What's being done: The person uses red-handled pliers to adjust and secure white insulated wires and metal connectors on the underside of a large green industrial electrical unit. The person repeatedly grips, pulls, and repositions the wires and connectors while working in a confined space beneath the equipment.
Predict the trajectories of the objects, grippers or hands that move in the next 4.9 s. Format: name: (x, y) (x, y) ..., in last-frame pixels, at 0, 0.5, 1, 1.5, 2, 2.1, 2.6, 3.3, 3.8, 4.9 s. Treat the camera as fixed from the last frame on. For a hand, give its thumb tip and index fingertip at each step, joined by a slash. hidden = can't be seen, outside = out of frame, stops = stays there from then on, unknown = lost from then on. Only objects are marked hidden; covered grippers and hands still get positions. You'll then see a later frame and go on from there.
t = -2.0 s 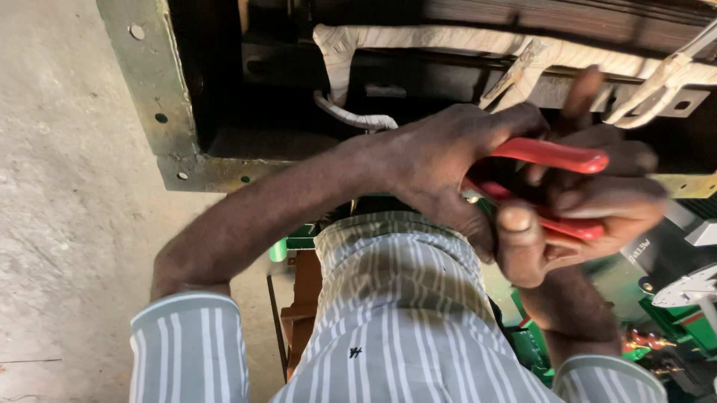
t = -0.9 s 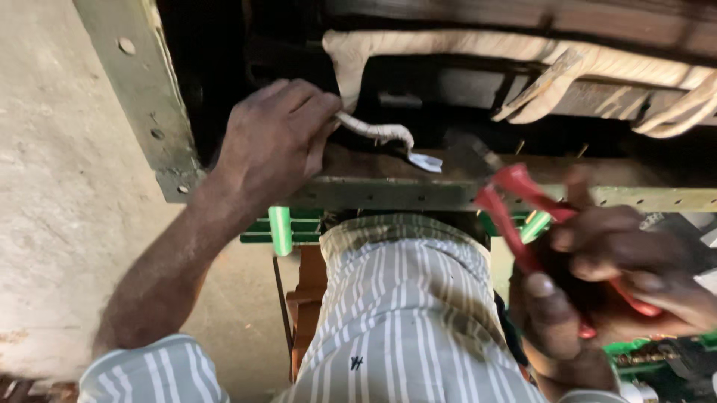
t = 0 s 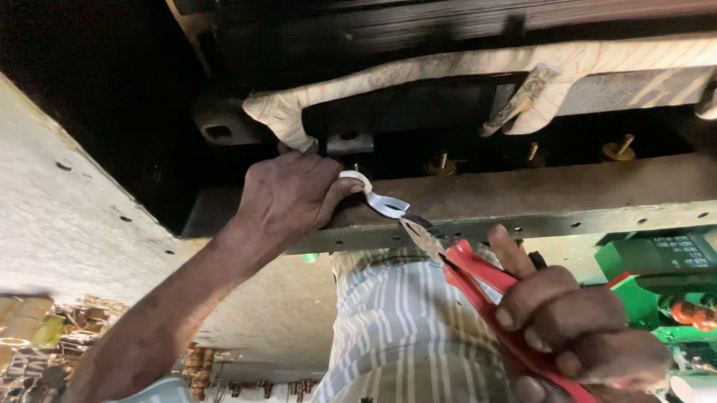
red-handled pliers: (479, 280) (452, 298) (485, 274) (480, 245) (445, 248) (450, 258) (392, 201) (362, 202) (371, 171) (316, 107)
white insulated wire with forked metal connector: (356, 178) (325, 191) (346, 153) (342, 140) (351, 150) (347, 154) (325, 164) (301, 189) (247, 189) (346, 199)
left hand: (356, 183)/(329, 179) (338, 218)/(311, 187) (371, 161)/(335, 154) (346, 147)/(321, 130) (339, 157)/(331, 147) (341, 158)/(333, 148) (316, 165)/(311, 125) (342, 168)/(363, 116) (412, 204)/(385, 108) (351, 141)/(311, 63)
right hand: (529, 356)/(573, 360) (495, 346)/(531, 364) (513, 359)/(565, 348) (527, 308)/(624, 174) (470, 315)/(716, 283) (465, 331)/outside (428, 270)/(650, 208) (411, 274)/(523, 195) (365, 241)/(416, 79) (322, 154)/(286, 81)

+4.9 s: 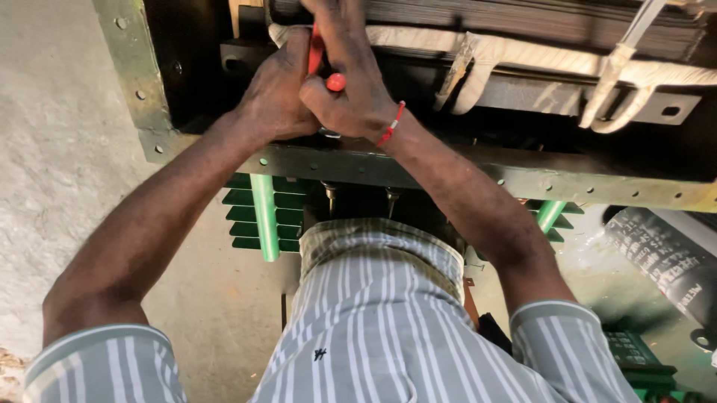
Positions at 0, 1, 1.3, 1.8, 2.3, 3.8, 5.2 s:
red-handled pliers: (319, 62) (407, 249) (444, 230) (448, 205) (461, 213) (469, 168) (356, 150)
white insulated wire with forked metal connector: (328, 133) (292, 110) (292, 110) (297, 128) (283, 125) (310, 121) (289, 106)
left hand: (337, 111)/(320, 43) (404, 226)/(411, 204) (415, 196)/(414, 186) (345, 184)/(335, 163) (343, 163)/(351, 146) (318, 134)/(323, 93) (348, 132)/(335, 132)
right hand: (319, 82)/(307, 16) (424, 304)/(424, 283) (473, 289)/(481, 253) (482, 255)/(491, 235) (501, 267)/(511, 259) (515, 213)/(498, 187) (357, 172)/(414, 115)

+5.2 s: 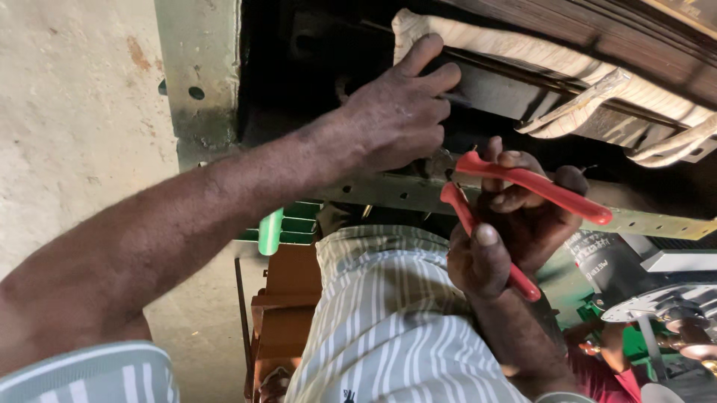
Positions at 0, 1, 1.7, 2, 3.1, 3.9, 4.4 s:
red-handled pliers: (482, 193) (539, 167) (500, 136) (509, 152) (478, 182) (418, 240) (405, 208)
white insulated wire with forked metal connector: (343, 92) (393, 114) (379, 97) (386, 103) (390, 118) (371, 137) (358, 140)
left hand: (415, 137)/(400, 135) (343, 115)/(344, 98) (316, 90)/(313, 75) (319, 70)/(324, 53) (412, 248)/(504, 188) (416, 252)/(446, 214) (420, 230)/(463, 176)
right hand: (492, 226)/(571, 169) (554, 209)/(625, 147) (514, 157)/(615, 98) (520, 184)/(625, 148) (462, 192)/(552, 204) (436, 201)/(492, 224) (434, 226)/(444, 241)

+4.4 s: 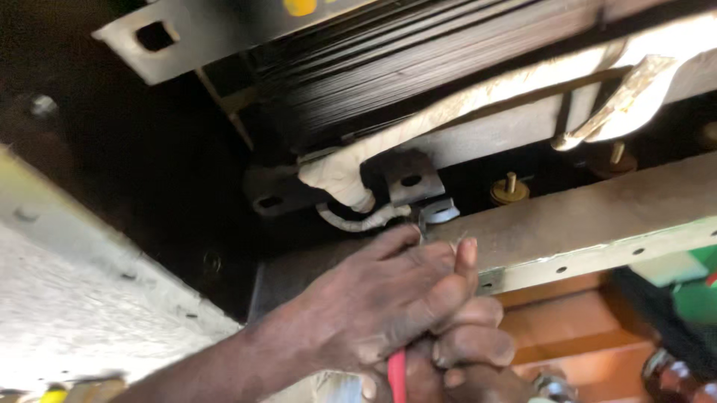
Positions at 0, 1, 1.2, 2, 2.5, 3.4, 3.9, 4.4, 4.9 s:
red-handled pliers: (406, 336) (455, 254) (433, 282) (478, 252) (469, 252) (501, 268) (452, 262) (420, 258) (433, 299)
white insulated wire with forked metal connector: (375, 219) (414, 194) (421, 189) (327, 228) (359, 226) (395, 208) (382, 217) (363, 226) (365, 221)
left hand: (437, 350)/(461, 278) (389, 232)/(398, 190) (402, 203)/(408, 184) (412, 296)/(426, 242) (460, 345)/(438, 285) (536, 357)/(583, 361) (512, 375)/(538, 323) (477, 312)/(498, 285) (446, 328)/(454, 309)
right hand: (444, 353)/(473, 355) (473, 316)/(555, 266) (454, 349)/(541, 284) (485, 338)/(657, 259) (511, 344)/(663, 273) (646, 283)/outside (584, 343)/(642, 302) (499, 335)/(562, 301) (450, 321)/(525, 290)

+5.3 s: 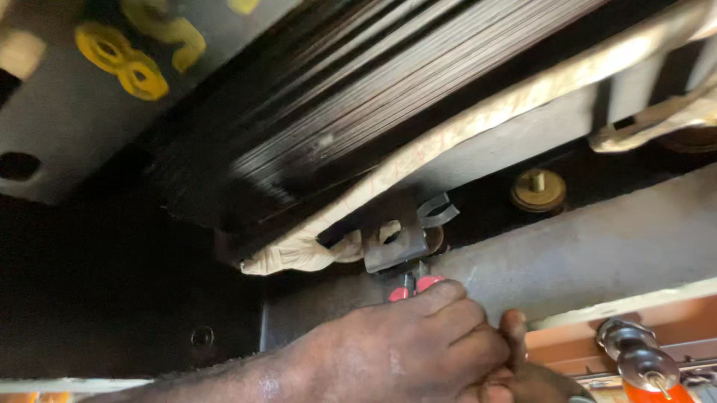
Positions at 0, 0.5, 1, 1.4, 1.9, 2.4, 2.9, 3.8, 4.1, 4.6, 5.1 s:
red-handled pliers: (417, 291) (423, 290) (473, 356) (474, 279) (503, 154) (465, 177) (441, 136) (466, 182) (482, 153) (471, 201) (480, 180)
white insulated wire with forked metal connector: (356, 249) (351, 247) (324, 305) (342, 297) (360, 202) (345, 209) (337, 200) (358, 202) (359, 200) (358, 227) (365, 215)
left hand: (494, 394)/(490, 353) (511, 342)/(491, 337) (484, 351)/(482, 317) (402, 331)/(384, 302) (293, 333)/(269, 355) (253, 288)/(238, 311) (256, 257)/(231, 256) (316, 171)/(334, 158) (307, 173)/(315, 158) (271, 192)/(303, 163) (310, 191)/(323, 182)
right hand: (457, 380)/(574, 328) (459, 373)/(593, 313) (409, 384)/(614, 365) (489, 340)/outside (573, 181)/outside (453, 160)/(601, 102) (474, 137)/outside (463, 179)/(622, 38) (505, 148)/outside (490, 211)/(569, 82) (505, 185)/(494, 134)

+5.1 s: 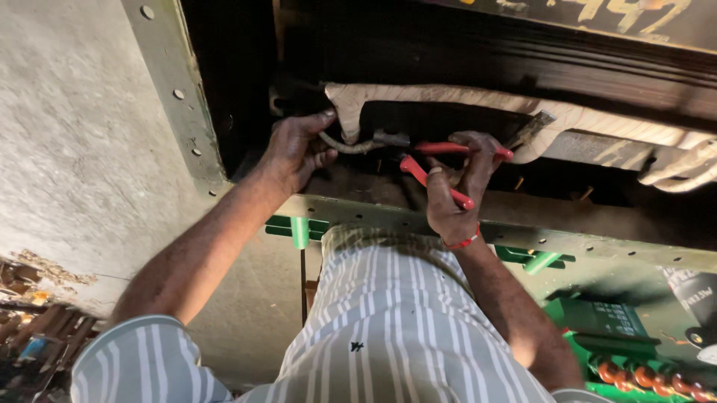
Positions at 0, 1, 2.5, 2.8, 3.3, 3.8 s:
red-handled pliers: (431, 160) (475, 195) (439, 216) (412, 212) (389, 192) (379, 177)
white insulated wire with forked metal connector: (356, 148) (363, 147) (340, 149) (340, 149) (340, 144) (346, 140)
left hand: (330, 114)/(336, 118) (344, 167)/(336, 143) (377, 200)/(386, 186) (426, 264)/(425, 250) (392, 228)/(388, 216) (359, 256)/(351, 220)
right hand: (439, 172)/(453, 138) (490, 210)/(569, 212) (489, 261)/(523, 264) (448, 284)/(467, 268) (419, 245)/(428, 255) (394, 254)/(436, 253)

